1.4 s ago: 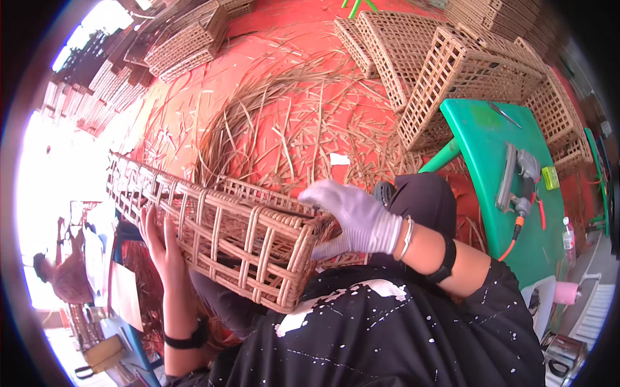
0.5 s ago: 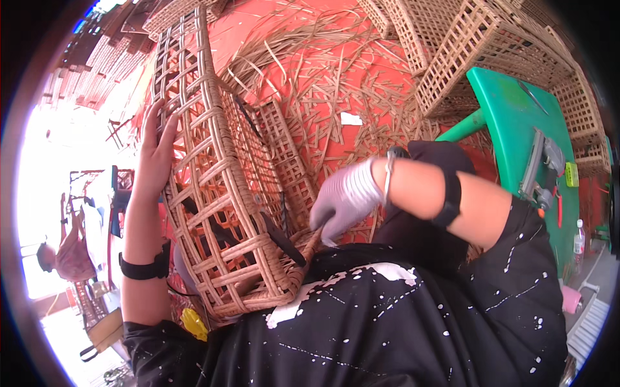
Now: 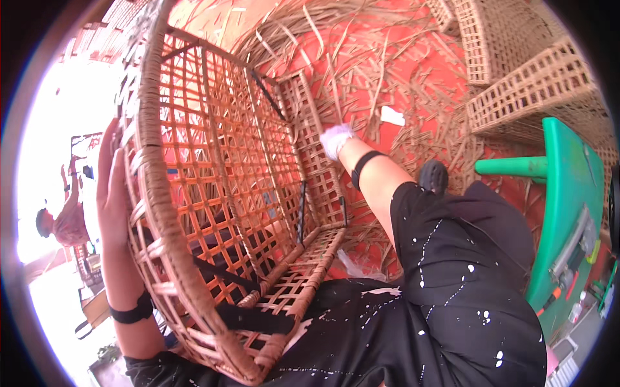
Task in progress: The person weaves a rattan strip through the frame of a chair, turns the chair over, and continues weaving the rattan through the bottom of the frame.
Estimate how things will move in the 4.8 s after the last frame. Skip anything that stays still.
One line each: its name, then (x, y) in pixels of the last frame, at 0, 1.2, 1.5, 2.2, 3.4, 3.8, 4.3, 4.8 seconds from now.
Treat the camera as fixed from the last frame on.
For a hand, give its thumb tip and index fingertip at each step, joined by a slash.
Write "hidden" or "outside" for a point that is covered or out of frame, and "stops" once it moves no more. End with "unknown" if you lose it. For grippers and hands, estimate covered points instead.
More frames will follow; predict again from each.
woven rattan chair frame: (223, 184) (223, 201) (206, 212) outside stops
long rattan strip: hidden (313, 159) outside hidden hidden hidden hidden hidden
left hand: (123, 158)/(121, 131) (165, 120)/(150, 90) (151, 131)/(130, 101) (74, 217)/(132, 171) unknown
right hand: (332, 148)/(330, 144) (309, 148)/(323, 167) unknown

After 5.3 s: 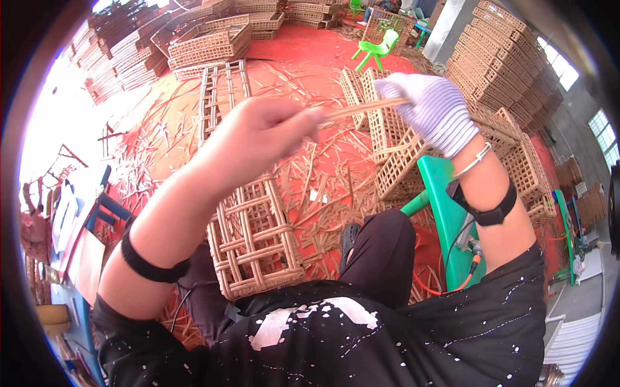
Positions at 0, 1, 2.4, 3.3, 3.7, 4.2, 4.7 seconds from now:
long rattan strip: (358, 108) (355, 71) (303, 122) (263, 161) (249, 161) (246, 227) (324, 143)
left hand: (321, 116)/(307, 141) (213, 149)/(211, 169) (286, 71)/(304, 74) (231, 120)/(257, 110) (168, 136)/(202, 120) (256, 206)/(280, 180) (175, 215)/(186, 191)
right hand: (383, 93)/(387, 87) (502, 54)/(504, 54) (332, 143)/(318, 156) (322, 150)/(316, 131) (336, 167)/(342, 187) (285, 245)/(271, 226) (344, 145)/(336, 150)

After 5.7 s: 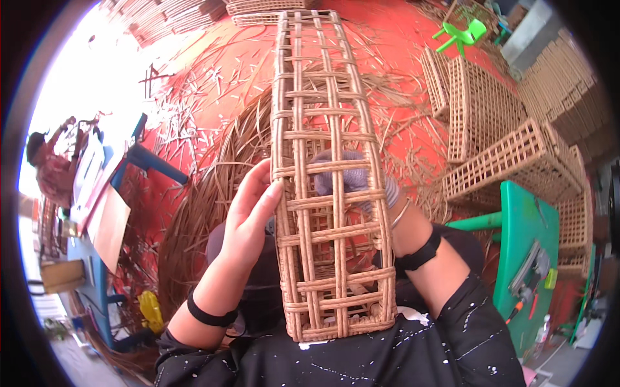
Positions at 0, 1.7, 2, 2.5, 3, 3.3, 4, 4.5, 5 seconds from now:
woven rattan chair frame: (327, 174) (330, 186) (326, 182) (326, 178) (327, 177) (334, 174) (323, 175) (315, 179) (321, 176)
left hand: (276, 185)/(274, 159) (259, 164)/(268, 155) (264, 165)/(271, 153) (268, 170)/(267, 150) (268, 163)/(269, 145) (273, 162)/(275, 142) (272, 166)/(272, 143) (269, 170)/(269, 146) (274, 169)/(277, 146)
right hand: (331, 165)/(317, 165) (328, 167)/(313, 166) (316, 157)/(304, 158) (323, 157)/(311, 161) (310, 156)/(302, 161) (319, 151)/(309, 147) (309, 142)/(299, 145) (307, 144)/(292, 144) (307, 147)/(294, 148)

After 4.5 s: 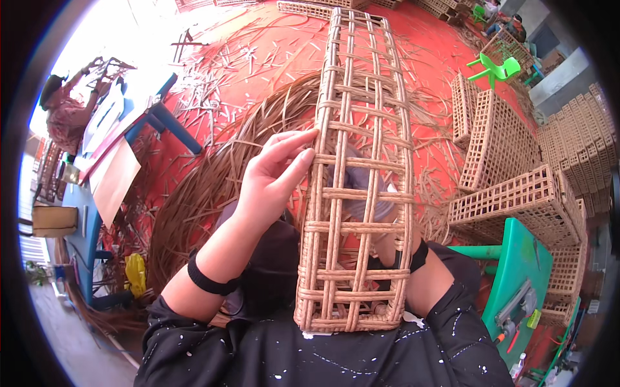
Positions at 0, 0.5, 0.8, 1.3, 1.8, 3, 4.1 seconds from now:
long rattan strip: hidden hidden hidden hidden hidden (344, 128) (346, 154)
left hand: (312, 155)/(316, 132) (318, 155)/(325, 134) (314, 154)/(320, 134) (332, 154)/(335, 125) (336, 144)/(337, 131) (333, 148)/(330, 142) (336, 168)/(338, 139)
right hand: (352, 140)/(337, 136) (352, 142)/(337, 140) (346, 139)/(332, 138) (362, 143)/(348, 135) (361, 149)/(345, 132) (359, 139)/(362, 133) (355, 147)/(362, 154)

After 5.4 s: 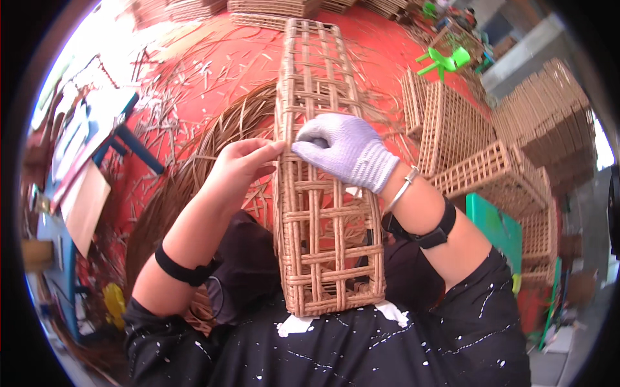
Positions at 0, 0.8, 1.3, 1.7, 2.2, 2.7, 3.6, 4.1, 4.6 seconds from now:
woven rattan chair frame: (325, 179) (303, 191) (297, 192) (294, 194) (284, 192) (295, 193) (309, 183) (307, 187) (309, 180)
long rattan strip: (289, 147) hidden hidden hidden hidden hidden (270, 131) (290, 138) (299, 145)
left hand: (276, 142)/(282, 149) (255, 136)/(270, 137) (255, 137)/(272, 141) (257, 134)/(273, 148) (234, 132)/(254, 142) (249, 140)/(267, 141) (248, 120)/(264, 126) (304, 146)/(304, 155) (305, 150)/(306, 163)
right hand: (300, 145)/(305, 144) (335, 163)/(329, 163) (344, 153)/(334, 152) (418, 112)/(407, 111) (453, 128)/(443, 128) (434, 137)/(423, 133) (283, 141)/(287, 135) (292, 136)/(302, 137) (294, 145)/(309, 139)

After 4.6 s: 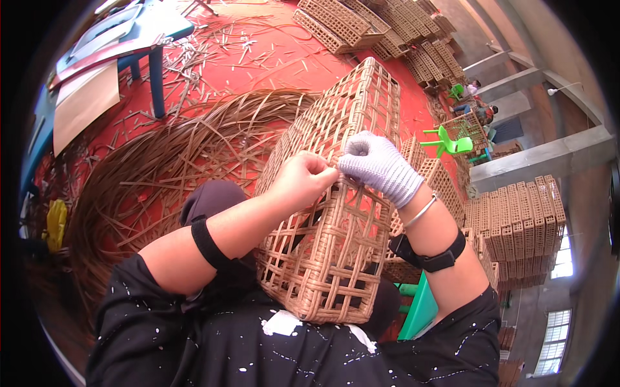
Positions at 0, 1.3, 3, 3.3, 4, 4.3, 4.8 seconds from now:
woven rattan chair frame: (329, 198) (336, 201) (384, 227) (371, 218) (362, 215) (357, 213) (349, 208)
long rattan strip: (336, 166) (342, 165) hidden (391, 225) (263, 197) (295, 192) (268, 194)
left hand: (336, 173)/(328, 183) (335, 185)/(338, 171) (331, 288)/(363, 238) (336, 295)/(359, 241) (347, 288)/(356, 231) unknown
right hand: (339, 166)/(348, 166) (354, 172)/(354, 162) (337, 180)/(332, 179) (361, 164)/(351, 158) (281, 209)/(280, 213) (299, 196)/(290, 195) (280, 188)/(276, 192)

